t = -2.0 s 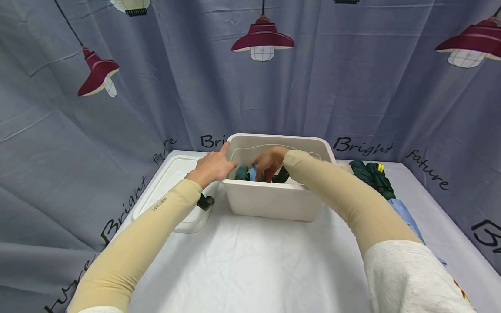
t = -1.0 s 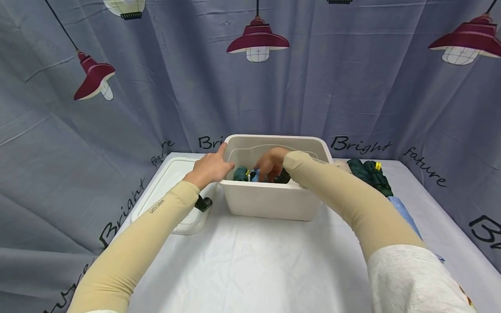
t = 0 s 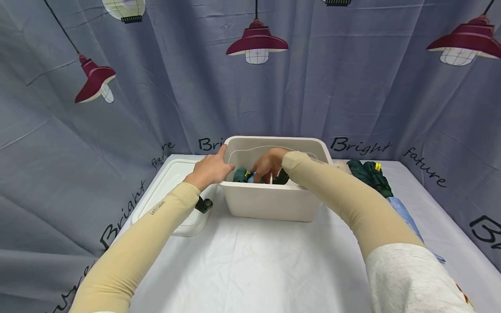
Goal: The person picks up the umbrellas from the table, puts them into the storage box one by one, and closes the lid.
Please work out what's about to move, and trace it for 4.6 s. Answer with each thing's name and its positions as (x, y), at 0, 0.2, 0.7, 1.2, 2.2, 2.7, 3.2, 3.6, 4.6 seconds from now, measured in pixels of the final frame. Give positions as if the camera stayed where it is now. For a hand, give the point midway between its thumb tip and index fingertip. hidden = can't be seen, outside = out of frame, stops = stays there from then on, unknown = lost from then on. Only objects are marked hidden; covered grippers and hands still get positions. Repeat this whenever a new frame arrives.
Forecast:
right hand: (258, 179) (259, 179) (260, 177) (259, 179) (261, 176) (261, 175) (268, 169) (274, 164) (306, 154)

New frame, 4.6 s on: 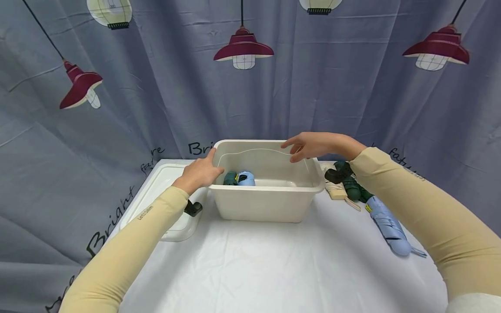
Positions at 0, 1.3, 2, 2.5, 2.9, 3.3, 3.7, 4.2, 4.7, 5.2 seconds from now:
right hand: (292, 155) (336, 160) (350, 170) (358, 178) (363, 185) (367, 189) (372, 195) (376, 200) (376, 203) (378, 204)

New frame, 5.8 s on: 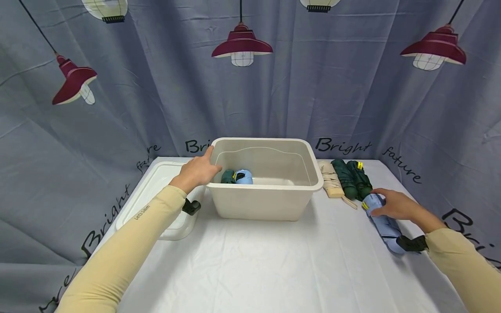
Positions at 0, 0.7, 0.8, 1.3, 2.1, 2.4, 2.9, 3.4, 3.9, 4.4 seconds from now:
periwinkle blue folded umbrella: (385, 224) (379, 214) (376, 212) (363, 196) (343, 169) (329, 162) (311, 156) (296, 152) (283, 158) (270, 163)
right hand: (380, 204) (371, 194) (369, 192) (357, 177) (337, 147) (326, 140) (310, 133) (295, 132) (281, 141) (269, 151)

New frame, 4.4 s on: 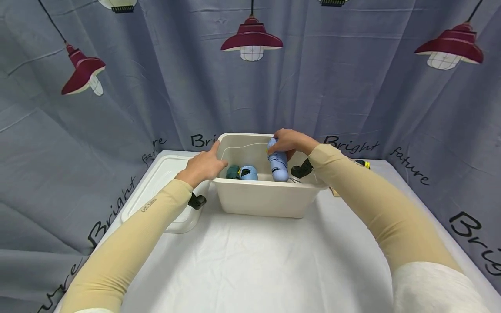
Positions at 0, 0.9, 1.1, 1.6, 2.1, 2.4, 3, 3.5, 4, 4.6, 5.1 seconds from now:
periwinkle blue folded umbrella: (278, 161) (271, 173) (269, 175) stops
right hand: (277, 148) (271, 172) (270, 173) (267, 175) (266, 178) (267, 178) (270, 175) (269, 177) (269, 166) (275, 158) (283, 154)

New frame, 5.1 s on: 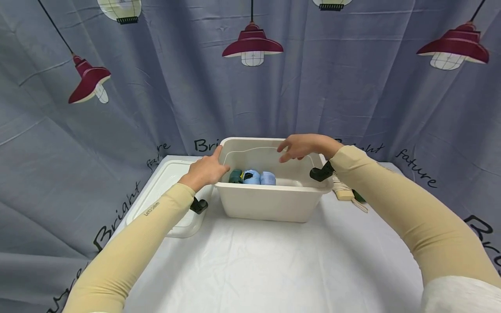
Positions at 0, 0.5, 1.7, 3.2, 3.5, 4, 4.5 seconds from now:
right hand: (284, 157) (299, 151) (341, 149) (369, 165) (373, 167) stops

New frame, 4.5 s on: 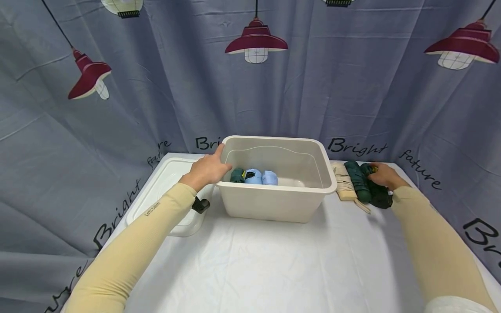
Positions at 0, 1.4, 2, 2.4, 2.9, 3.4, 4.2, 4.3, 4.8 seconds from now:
dark green folded umbrella with yellow tag: (376, 185) (379, 187) (383, 180) (379, 176) (370, 170) (358, 163) (336, 155) (332, 155) (311, 160)
right hand: (378, 171) (381, 172) (385, 164) (380, 158) (372, 152) (358, 145) (335, 136) (332, 136) (311, 142)

